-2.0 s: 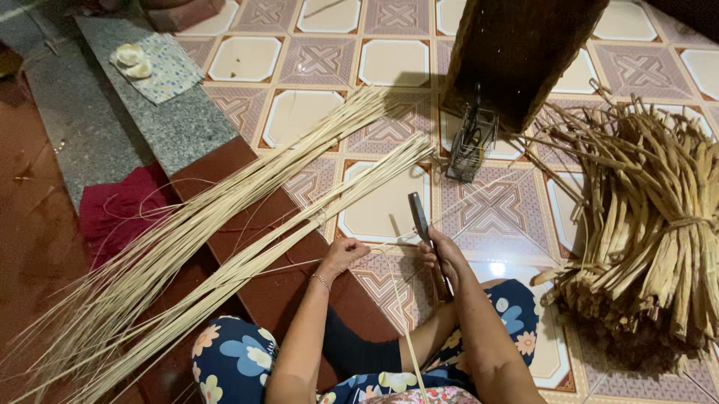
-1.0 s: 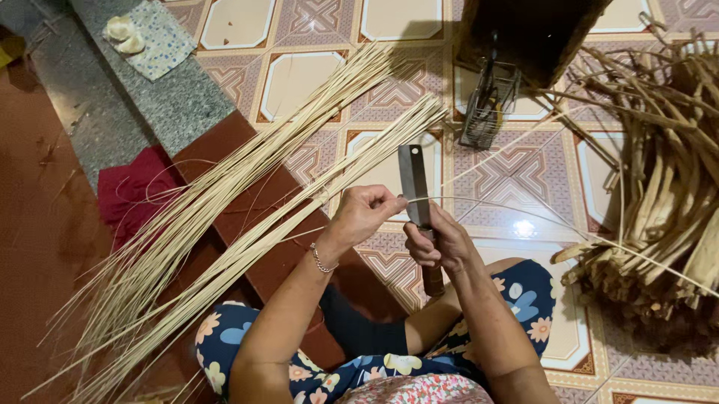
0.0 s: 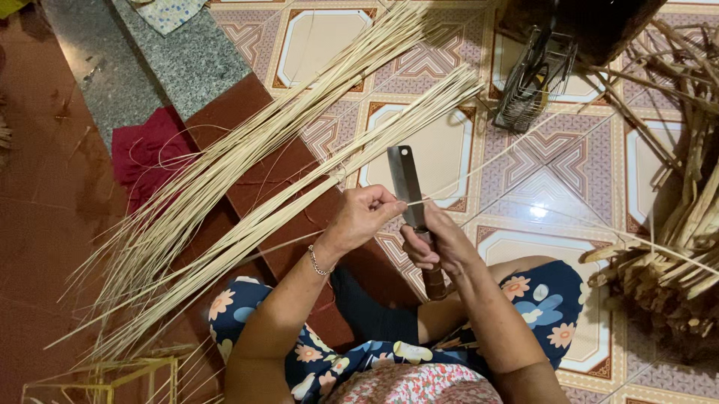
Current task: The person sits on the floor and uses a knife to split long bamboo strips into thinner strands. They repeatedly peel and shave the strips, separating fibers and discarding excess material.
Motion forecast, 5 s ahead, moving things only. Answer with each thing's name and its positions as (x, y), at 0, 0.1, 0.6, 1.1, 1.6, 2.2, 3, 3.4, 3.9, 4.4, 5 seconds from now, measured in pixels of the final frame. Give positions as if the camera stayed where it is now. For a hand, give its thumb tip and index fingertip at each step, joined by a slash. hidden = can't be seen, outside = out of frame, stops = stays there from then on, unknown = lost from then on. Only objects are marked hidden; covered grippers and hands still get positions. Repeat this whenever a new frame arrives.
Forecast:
cleaver knife with wooden handle: (417, 222) (421, 218) (422, 222) (437, 216) (431, 221) (421, 227) (416, 225) (406, 245) (375, 252) (411, 219) (388, 205)
long thin split bamboo strip: (417, 203) (417, 199) (415, 206) (430, 199) (420, 203) (415, 206) (411, 202) (441, 190) (460, 181) (429, 126) (321, 162)
left hand: (403, 205)/(399, 210) (398, 205)/(396, 207) (397, 210)/(396, 210) (385, 211)/(384, 212) (391, 213)/(391, 212) (394, 213)/(394, 214) (395, 207)/(391, 197) (438, 198)/(439, 178) (451, 186)/(451, 186) (398, 144)/(403, 137) (278, 185)/(286, 181)
right hand: (426, 203)/(402, 205) (434, 198)/(411, 199) (433, 203)/(398, 205) (449, 202)/(411, 199) (445, 206)/(418, 206) (435, 208)/(407, 208) (426, 207)/(405, 209) (405, 217)/(398, 233) (371, 239)/(371, 253) (403, 211)/(405, 204) (374, 199)/(363, 173)

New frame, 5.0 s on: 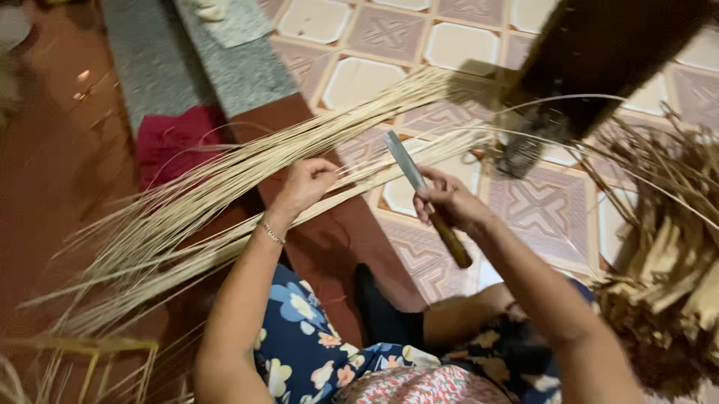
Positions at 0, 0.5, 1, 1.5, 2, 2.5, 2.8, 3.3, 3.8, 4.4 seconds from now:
cleaver knife with wooden handle: (427, 200) (312, 142) (177, 132) (216, 103) (283, 125) (287, 136) (280, 134) (280, 140) (278, 140) (287, 150)
long thin split bamboo strip: (376, 160) (254, 154) (174, 129) (189, 117) (252, 136) (269, 149) (265, 144) (268, 146) (264, 147) (268, 157)
white cloth with blue and yellow pattern: (234, 17) (234, 17) (234, 17) (234, 17) (234, 17) (234, 17) (234, 17) (187, 36) (203, 62) (218, 98)
left hand: (334, 175)/(339, 175) (205, 198)/(211, 203) (168, 149)/(174, 149) (138, 181)/(134, 196) (192, 184)/(195, 187) (214, 138)/(216, 141) (211, 109)/(206, 100) (216, 109)/(215, 110) (221, 118)/(225, 118) (223, 139)/(226, 137)
right hand: (419, 190)/(408, 174) (305, 126)/(305, 135) (167, 124)/(170, 135) (208, 92)/(210, 102) (278, 116)/(279, 121) (281, 131)/(281, 139) (276, 129)/(277, 135) (275, 136)/(275, 145) (273, 136)/(275, 143) (280, 137)/(280, 148)

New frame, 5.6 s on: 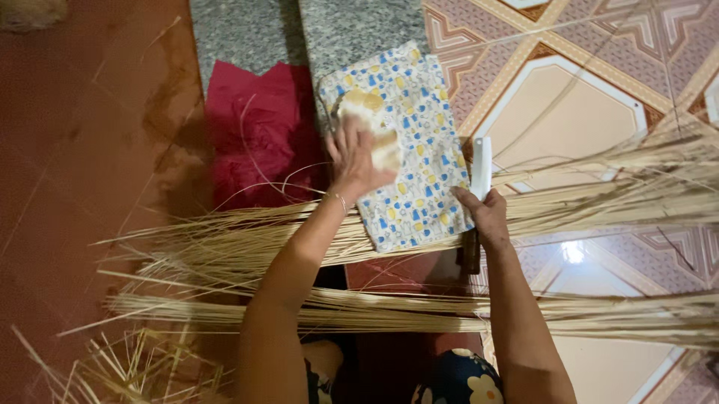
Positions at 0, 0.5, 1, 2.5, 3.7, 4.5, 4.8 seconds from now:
cleaver knife with wooden handle: (476, 205) (465, 202) (468, 198) (465, 196) (508, 318) outside outside
long thin split bamboo strip: (503, 171) (498, 169) (496, 166) (494, 165) (547, 304) outside outside
white cloth with blue and yellow pattern: (399, 148) (396, 147) (398, 140) (390, 142) (339, 211) outside outside
rounded pale pomelo piece: (362, 108) (360, 93) (374, 99) (465, 69) stops
pale pomelo wedge: (384, 151) (368, 104) (378, 109) (498, 114) stops
left hand: (392, 175)/(369, 128) (382, 108)/(351, 80) (383, 121)/(367, 79) (368, 160)/(366, 153) (307, 204)/(319, 187) outside outside
right hand: (457, 193)/(460, 189) (444, 189)/(453, 188) (448, 187)/(456, 187) (445, 183)/(451, 180) (508, 292)/(499, 303) outside outside

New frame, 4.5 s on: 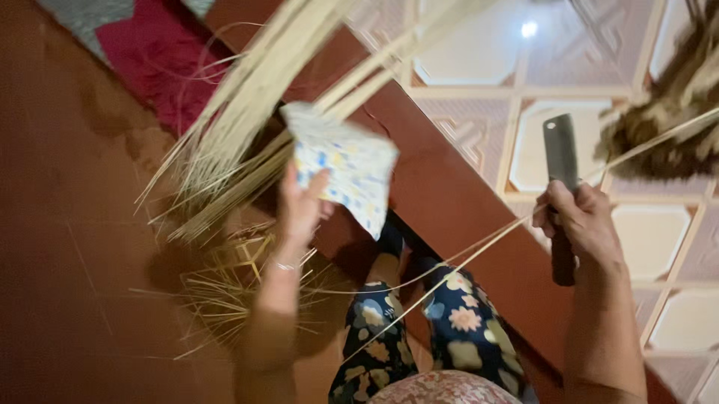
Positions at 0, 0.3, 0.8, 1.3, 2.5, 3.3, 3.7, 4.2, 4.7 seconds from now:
cleaver knife with wooden handle: (563, 199) (669, 313) outside (627, 314) (513, 200) (485, 211) (455, 210) (432, 289) (475, 267)
long thin split bamboo strip: (526, 219) (614, 325) outside (589, 323) (463, 173) (356, 161) (315, 200) (389, 255) (413, 268)
white cloth with blue and yellow pattern: (343, 166) (555, 200) (652, 292) (611, 252) (611, 252) (611, 252) (611, 252) (611, 252) hidden
left hand: (328, 172)/(321, 159) (485, 251)/(486, 233) (605, 307)/(602, 299) (413, 249)/(403, 225) (423, 212)/(426, 204) (338, 227)/(334, 214) (309, 260)/(305, 249) (357, 295)/(353, 288) (366, 320)/(361, 310)
right hand: (553, 186)/(546, 203) (656, 306)/(639, 322) outside (620, 302)/(608, 313) (513, 187)/(499, 175) (467, 210)/(453, 210) (431, 219)/(407, 208) (421, 304)/(386, 287) (471, 278)/(438, 254)

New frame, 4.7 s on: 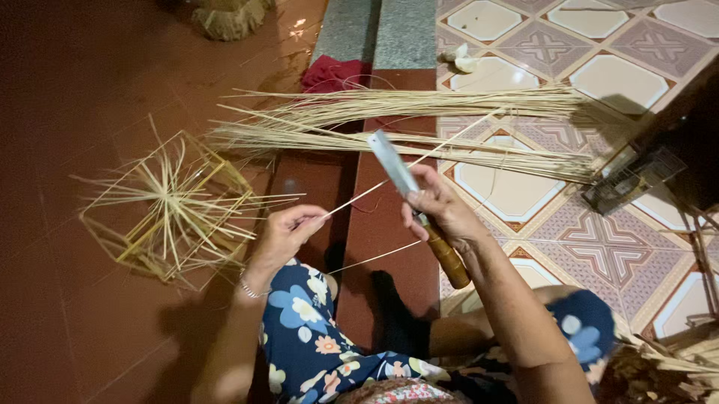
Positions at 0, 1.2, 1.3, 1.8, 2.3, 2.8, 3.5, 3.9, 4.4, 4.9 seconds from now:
cleaver knife with wooden handle: (419, 209) (483, 225) (496, 221) (506, 219) (511, 222) (491, 237) (465, 255) (515, 279) (457, 264) (433, 240)
long thin split bamboo strip: (382, 183) (448, 208) (452, 207) (438, 216) (446, 212) (414, 205) (441, 208) (488, 207) (416, 217) (403, 223)
left hand: (321, 222)/(326, 214) (411, 224)/(414, 223) (401, 230)/(405, 228) (379, 247)/(387, 233) (383, 235)/(389, 233) (391, 214)/(395, 211) (390, 190)/(401, 188) (445, 110)/(460, 99) (403, 234)/(402, 236) (379, 244)/(379, 243)
right hand: (410, 190)/(403, 172) (480, 209)/(481, 199) (490, 208)/(490, 199) (498, 204)/(498, 197) (508, 206)/(506, 198) (491, 220)/(480, 196) (467, 239)/(458, 221) (535, 255)/(515, 220) (451, 246)/(439, 233) (424, 226)/(418, 217)

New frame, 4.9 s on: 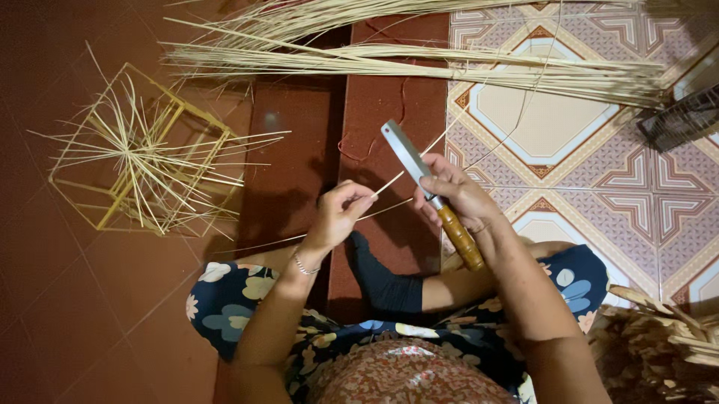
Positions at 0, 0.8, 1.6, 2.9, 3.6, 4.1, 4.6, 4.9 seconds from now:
cleaver knife with wooden handle: (433, 195) (440, 196) (507, 153) (452, 182) (467, 172) (467, 168) (498, 152) (456, 166)
long thin split bamboo strip: (399, 175) (406, 175) (429, 139) (416, 161) (427, 157) (427, 155) (430, 150) (419, 162)
left hand: (371, 199)/(372, 197) (367, 201)/(368, 200) (275, 197)/(277, 198) (342, 206)/(345, 203) (333, 218)/(336, 217) (332, 217)/(336, 216) (293, 216)/(296, 215) (364, 213)/(367, 185)
right hand: (422, 179)/(416, 168) (432, 178)/(427, 165) (506, 136)/(509, 123) (446, 168)/(446, 154) (458, 159)/(459, 143) (460, 153)/(460, 142) (491, 135)/(495, 130) (449, 151)/(453, 148)

